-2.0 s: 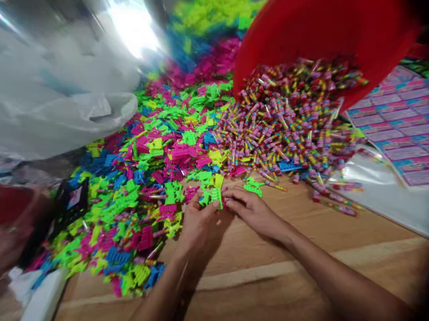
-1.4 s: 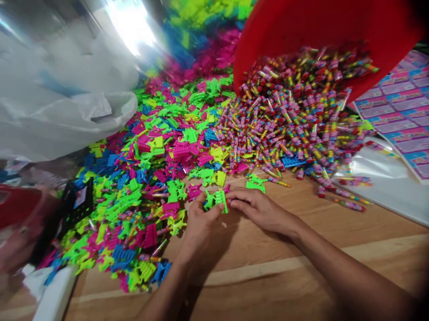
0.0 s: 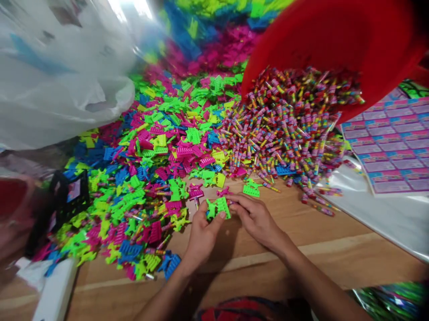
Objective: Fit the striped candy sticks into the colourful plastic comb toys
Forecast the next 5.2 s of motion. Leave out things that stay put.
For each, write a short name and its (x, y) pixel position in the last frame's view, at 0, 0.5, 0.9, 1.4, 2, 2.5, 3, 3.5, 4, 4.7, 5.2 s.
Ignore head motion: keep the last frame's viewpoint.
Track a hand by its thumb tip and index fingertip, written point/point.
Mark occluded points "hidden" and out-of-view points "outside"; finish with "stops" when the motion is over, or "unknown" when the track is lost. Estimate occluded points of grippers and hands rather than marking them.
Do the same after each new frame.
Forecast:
green plastic comb toy: (219, 209) (215, 210) (207, 209) hidden hidden hidden hidden hidden hidden hidden hidden
striped candy stick: (231, 205) (227, 212) (219, 215) hidden hidden hidden hidden hidden hidden hidden hidden
pink plastic comb toy: (223, 192) (223, 192) (223, 192) (223, 192) (226, 197) (202, 199) (208, 207) (211, 205) hidden hidden hidden
striped candy stick: (270, 186) (270, 186) (270, 186) (268, 185) (263, 193) (223, 204) (225, 211) (225, 210) hidden hidden hidden
green plastic comb toy: (208, 177) (208, 177) (208, 177) (208, 177) (208, 177) (208, 177) (208, 177) (208, 177) (208, 177) (211, 183) (213, 197)
striped candy stick: hidden hidden hidden hidden hidden hidden hidden hidden (264, 178) (237, 186) (228, 196)
left hand: (226, 209)/(222, 200) (222, 210)/(215, 203) (218, 210)/(213, 207) unknown
right hand: (233, 204)/(223, 198) (229, 214)/(224, 208) (222, 216)/(219, 218) (270, 186)/(266, 186) (260, 195)/(259, 192) (220, 206)/(215, 202) (221, 209)/(218, 209) (226, 209)/(221, 210) (264, 179)/(262, 179) (241, 190)/(234, 181) (227, 198)/(222, 195)

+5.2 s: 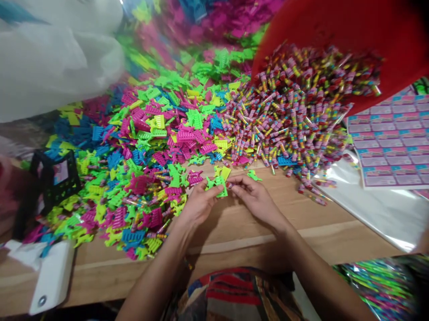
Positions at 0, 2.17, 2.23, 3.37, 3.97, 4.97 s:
green plastic comb toy: (253, 176) (253, 176) (253, 176) (224, 179) (224, 183) (225, 191)
striped candy stick: hidden hidden (302, 136) (242, 184) (240, 189) (239, 194)
left hand: (227, 186)/(220, 178) (211, 181)/(208, 176) (230, 182)/(228, 179) (231, 181)/(221, 175) (234, 186)/(226, 177) (236, 195)/(232, 186)
right hand: (231, 187)/(226, 183) (302, 144)/(300, 137) (299, 142)/(296, 134) (243, 187)/(236, 180) (240, 188)/(233, 186) (241, 192)/(235, 192)

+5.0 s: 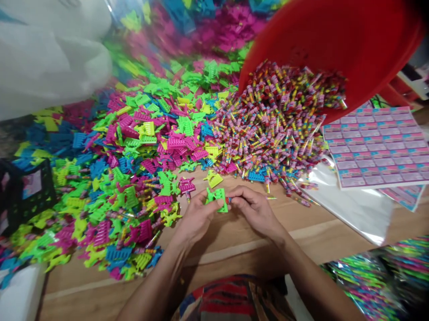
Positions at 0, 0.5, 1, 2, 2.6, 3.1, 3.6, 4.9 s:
green plastic comb toy: (217, 198) (207, 205) hidden hidden hidden hidden hidden hidden
striped candy stick: (231, 201) (220, 209) hidden hidden hidden hidden hidden hidden
yellow plastic comb toy: (214, 179) (214, 179) (214, 179) (215, 192) (214, 198) (215, 200) hidden hidden
striped candy stick: hidden (256, 198) (249, 205) (228, 198) (228, 198) (227, 203) hidden hidden
striped candy stick: hidden hidden hidden hidden hidden hidden (264, 195) (231, 187)
left hand: (228, 202)/(224, 193) (214, 206)/(210, 201) (181, 185)/(177, 176) (226, 197)/(213, 180) (223, 199)/(215, 193) (224, 202)/(218, 200) unknown
right hand: (232, 199)/(226, 199) (225, 213)/(216, 208) (252, 195)/(250, 199) (227, 200)/(220, 193) (229, 198)/(222, 197) (228, 202)/(223, 205) (269, 194)/(264, 192) (233, 190)/(227, 185)

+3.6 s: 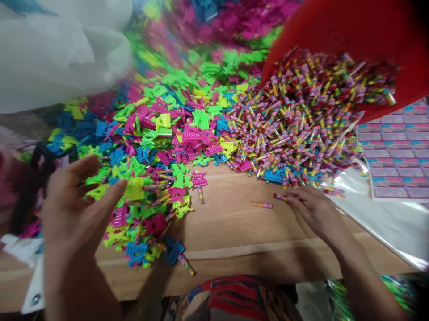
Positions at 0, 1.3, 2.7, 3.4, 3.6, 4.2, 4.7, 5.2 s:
pink plastic comb toy: hidden (233, 178) (233, 191) (227, 195) (179, 189) hidden hidden hidden
striped candy stick: (280, 197) (246, 185) (245, 196) (241, 202) (203, 195) hidden hidden hidden
pink plastic comb toy: hidden (227, 177) (227, 177) (227, 177) (227, 177) (227, 176) (232, 186) (236, 192)
striped candy stick: hidden hidden hidden hidden hidden (287, 182) (247, 194) (248, 196)
right hand: (286, 196)/(281, 194) (247, 188)/(241, 182) (245, 196)/(241, 195) (241, 201)/(235, 202) (263, 194)/(257, 187) (285, 185)/(286, 175) (250, 194)/(241, 188) (249, 196)/(242, 193)

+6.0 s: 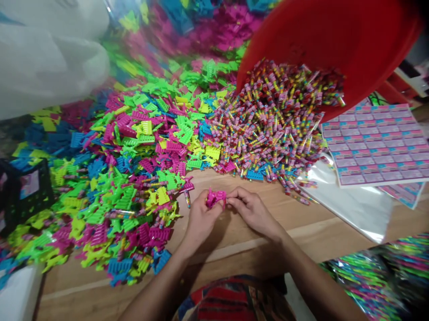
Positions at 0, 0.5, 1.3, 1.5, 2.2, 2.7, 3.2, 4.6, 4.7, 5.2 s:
blue plastic comb toy: (255, 175) (255, 174) (220, 197) (217, 197) (217, 199) (216, 199) (214, 199) (211, 201) (194, 200) hidden
striped candy stick: (246, 203) (246, 203) (245, 202) (242, 201) (245, 199) (234, 202) (232, 202) (227, 205) (220, 204) hidden
left hand: (225, 200)/(221, 200) (137, 187)/(116, 170) (229, 200)/(218, 196) (227, 201)/(216, 195) (227, 202)/(217, 195) (225, 202)/(216, 194) (223, 201)/(216, 196) (220, 202)/(214, 199) (199, 202)/(193, 201) (175, 173)/(174, 169)
right hand: (227, 199)/(225, 206) (261, 179)/(259, 174) (247, 204)/(242, 199) (242, 201)/(240, 204) (245, 198)/(243, 185) (234, 205)/(231, 198) (236, 205)/(228, 200) (230, 208)/(221, 203) (239, 204)/(231, 194) (257, 203)/(243, 203)

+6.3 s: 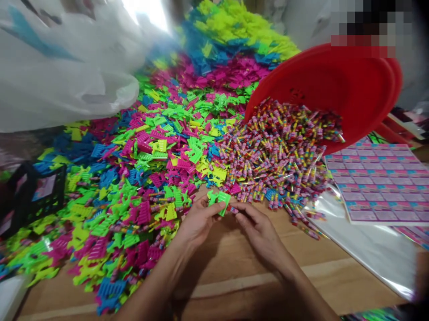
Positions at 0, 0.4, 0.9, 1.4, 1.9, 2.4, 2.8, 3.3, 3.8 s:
green plastic comb toy: (219, 200) (223, 203) (211, 206) (136, 196) (158, 203) (179, 219) (184, 221) (188, 226) (188, 227)
striped candy stick: (235, 210) (236, 210) (225, 215) (192, 225) (182, 226) (179, 221) (183, 223) (186, 227) (180, 235)
left hand: (231, 203)/(224, 196) (232, 205)/(228, 201) (221, 208)/(215, 204) (154, 200)/(135, 211) (168, 208)/(160, 207) (187, 220)/(185, 215) (191, 219)/(190, 217) (194, 226)/(195, 220) (195, 227)/(194, 221)
right hand: (236, 214)/(228, 207) (239, 215)/(232, 207) (234, 222)/(221, 211) (231, 209)/(223, 207) (196, 230)/(189, 223) (192, 224)/(192, 221) (201, 227)/(198, 223) (209, 225)/(203, 223) (205, 234)/(201, 231)

